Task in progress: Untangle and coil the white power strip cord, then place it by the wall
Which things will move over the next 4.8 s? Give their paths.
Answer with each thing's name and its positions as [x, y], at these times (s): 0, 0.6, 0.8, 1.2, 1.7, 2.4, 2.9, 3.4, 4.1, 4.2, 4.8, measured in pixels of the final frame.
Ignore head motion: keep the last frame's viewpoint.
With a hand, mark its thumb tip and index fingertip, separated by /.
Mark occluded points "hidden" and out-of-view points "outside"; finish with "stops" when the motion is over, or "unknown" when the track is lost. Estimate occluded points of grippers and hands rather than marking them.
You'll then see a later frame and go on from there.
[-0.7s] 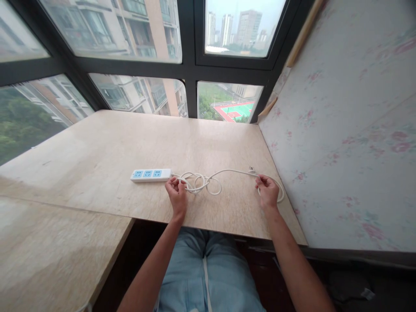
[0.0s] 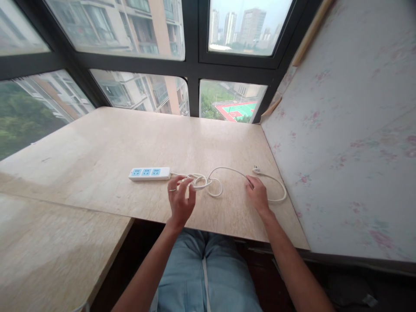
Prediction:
left hand: [194, 186]/[195, 179] [207, 183]/[209, 183] [207, 180]/[209, 179] [207, 183]/[207, 180] [206, 183]/[206, 180] [204, 180]/[204, 178] stops
right hand: [248, 183]/[244, 176] [208, 194]/[209, 193] [214, 196]/[214, 198] [235, 200]/[227, 199] [203, 193]/[208, 187] [227, 211]/[224, 208] [257, 215]/[247, 211] [240, 213]/[234, 200] [207, 191]/[207, 194] [211, 197]/[210, 199] [254, 225]/[250, 223]

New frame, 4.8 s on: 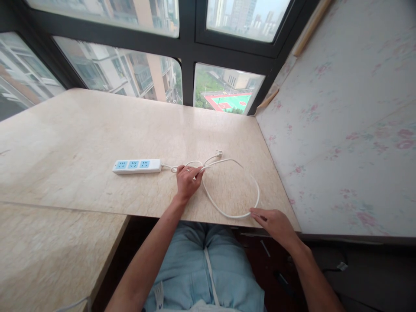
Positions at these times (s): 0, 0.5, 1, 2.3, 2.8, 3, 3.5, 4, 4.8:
left hand: [203, 171]/[204, 170] [203, 171]/[204, 170] [203, 170]/[203, 169] [202, 171]/[203, 170] [203, 170]/[198, 172] [201, 169]/[196, 171] [200, 169]/[195, 171] [201, 178]/[201, 180] [163, 174]/[167, 171]
right hand: [253, 214]/[248, 212] [219, 187]/[217, 181] [213, 186]/[213, 187] [230, 198]/[229, 196] [208, 173]/[206, 178] [209, 176]/[207, 180] [229, 187]/[225, 190] [249, 197]/[245, 199] [237, 178]/[234, 177]

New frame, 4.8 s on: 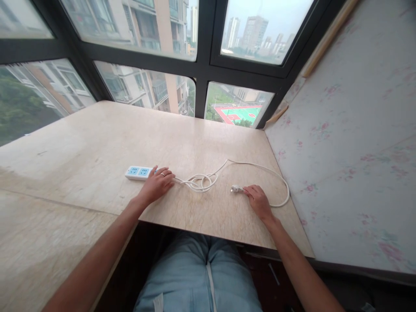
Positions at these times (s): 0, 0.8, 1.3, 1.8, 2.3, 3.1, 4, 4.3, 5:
white power strip with cord: [146, 173] [128, 174] [103, 177] [108, 174] [153, 175] [195, 170] [203, 175] [234, 162] [291, 161]
left hand: [172, 181]/[176, 179] [155, 168]/[156, 170] [130, 160]/[130, 161] [135, 158]/[135, 159] [167, 157]/[169, 157] [208, 169]/[207, 161] [200, 190]/[189, 161] [223, 192]/[207, 150] [221, 195]/[221, 189]
right hand: [245, 191]/[242, 190] [228, 176]/[223, 163] [230, 166]/[227, 168] [239, 172]/[236, 173] [230, 173]/[222, 165] [217, 168]/[214, 166] [218, 187]/[215, 162] [236, 174]/[235, 158] [282, 161]/[278, 154]

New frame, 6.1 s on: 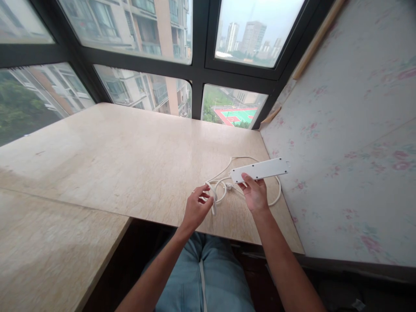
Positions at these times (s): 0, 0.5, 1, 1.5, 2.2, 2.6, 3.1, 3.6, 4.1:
white power strip with cord: [259, 170] [231, 179] [214, 179] [210, 180] [154, 165] [148, 170] [155, 171] [157, 170] [158, 171]
left hand: [212, 197]/[211, 188] [207, 191]/[212, 183] [202, 189]/[202, 184] [200, 189]/[200, 183] [150, 180]/[147, 178] [149, 177]/[144, 176] [158, 177]/[152, 175] [168, 180]/[152, 178] [168, 180]/[152, 180]
right hand: [244, 174]/[250, 171] [219, 185]/[222, 181] [206, 188]/[206, 183] [204, 195]/[204, 198] [228, 178]/[227, 182] [229, 182]/[230, 189] [228, 191]/[229, 200] [220, 192]/[221, 197] [224, 195]/[225, 201]

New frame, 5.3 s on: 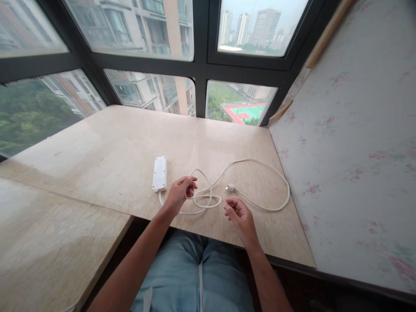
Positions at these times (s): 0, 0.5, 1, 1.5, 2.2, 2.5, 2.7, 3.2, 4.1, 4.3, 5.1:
white power strip with cord: [160, 173] [159, 174] [159, 171] [159, 174] [141, 160] [131, 161] [128, 160] [124, 166] [124, 167] [124, 167] [120, 163]
left hand: [194, 177]/[197, 181] [180, 171]/[186, 168] [174, 166]/[178, 163] [191, 186]/[176, 166] [150, 167]/[150, 172] [136, 160]/[134, 163] [135, 159]/[134, 162] [149, 155]/[149, 157] [174, 165]/[173, 158] [190, 160]/[186, 156] [184, 154]/[185, 157]
right hand: [226, 205]/[225, 202] [224, 193]/[222, 176] [217, 177]/[214, 180] [223, 170]/[224, 173] [243, 160]/[244, 163] [254, 159]/[254, 161] [259, 158]/[259, 159] [251, 162]/[252, 163] [239, 165]/[238, 163] [227, 159]/[225, 157] [186, 153]/[184, 146]

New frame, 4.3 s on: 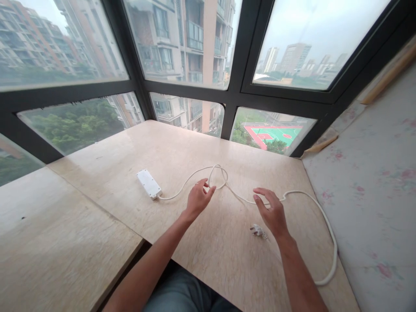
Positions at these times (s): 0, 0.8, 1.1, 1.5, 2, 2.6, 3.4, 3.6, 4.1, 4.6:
white power strip with cord: [149, 184] [146, 180] [144, 181] [151, 173] [177, 168] [178, 169] [244, 147] [259, 146] [256, 178] [229, 157]
left hand: [213, 187]/[208, 181] [206, 178]/[206, 181] [203, 175]/[204, 179] [199, 176]/[199, 178] [199, 177]/[199, 178] [198, 175]/[198, 177] [194, 174]/[194, 176] [195, 173]/[195, 174] [195, 174]/[196, 174] [194, 174]/[200, 174]
right hand: [256, 195]/[254, 192] [208, 175]/[207, 168] [205, 175]/[208, 172] [230, 169]/[233, 171] [242, 178]/[243, 175] [207, 174]/[208, 176] unknown

